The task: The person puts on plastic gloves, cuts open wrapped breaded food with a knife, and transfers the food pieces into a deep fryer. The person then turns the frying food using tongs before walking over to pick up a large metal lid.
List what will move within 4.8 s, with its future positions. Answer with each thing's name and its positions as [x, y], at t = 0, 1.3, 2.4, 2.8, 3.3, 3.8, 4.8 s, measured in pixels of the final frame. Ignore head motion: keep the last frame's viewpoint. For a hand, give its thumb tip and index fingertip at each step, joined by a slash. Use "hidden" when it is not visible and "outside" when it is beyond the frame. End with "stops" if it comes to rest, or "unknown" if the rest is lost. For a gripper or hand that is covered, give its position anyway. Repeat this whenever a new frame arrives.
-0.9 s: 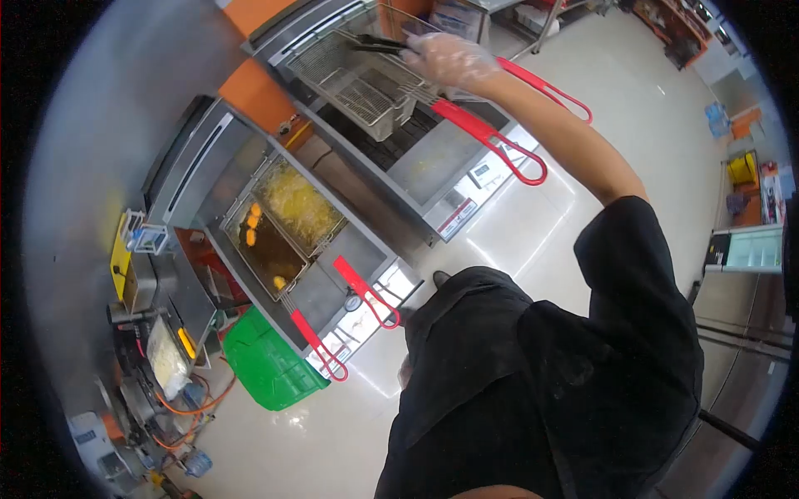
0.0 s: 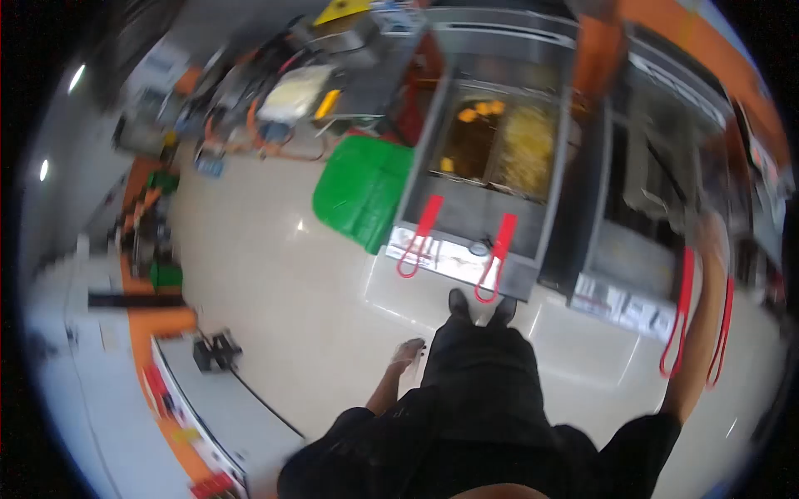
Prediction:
left hand: [422, 341]/[426, 341] [255, 383]/[252, 369] [175, 310]/[178, 310] [158, 283]/[164, 278] [141, 236]/[147, 231] [141, 214]/[145, 210] [138, 183]/[141, 185]
right hand: [697, 215]/[704, 217] [259, 352]/[262, 345] [180, 309]/[183, 303] [151, 260]/[154, 247] [146, 237]/[145, 227] [145, 210]/[145, 201] [142, 182]/[142, 182]

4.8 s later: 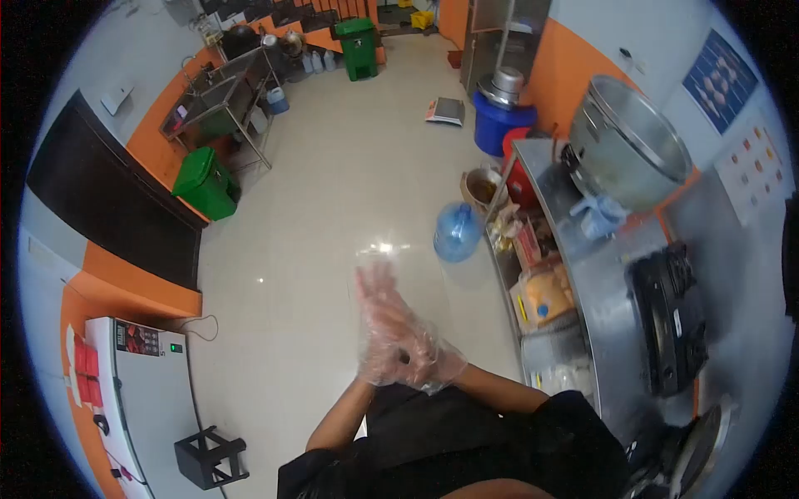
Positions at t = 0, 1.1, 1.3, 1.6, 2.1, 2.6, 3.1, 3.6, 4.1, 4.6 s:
frosted glass upper cabinet door: hidden [489, 21] [489, 21] [489, 21] [489, 21] [489, 21] [489, 21] outside outside hidden
left hand: [377, 328]/[354, 267] [375, 29]/[369, 29] [352, 24]/[358, 25] [365, 18]/[371, 21] [405, 19]/[416, 25] [405, 8]/[416, 14] [420, 16]/[420, 20] [457, 37]/[458, 42] [475, 45]/[476, 48] [488, 76]/[487, 80]
right hand: [396, 365]/[387, 308] [372, 39]/[373, 28] [382, 17]/[386, 8] [377, 22]/[387, 15] [398, 15]/[416, 13] [395, 9]/[416, 7] [433, 11]/[448, 10] [458, 7]/[469, 4] [495, 84]/[501, 90] [515, 96]/[517, 107]

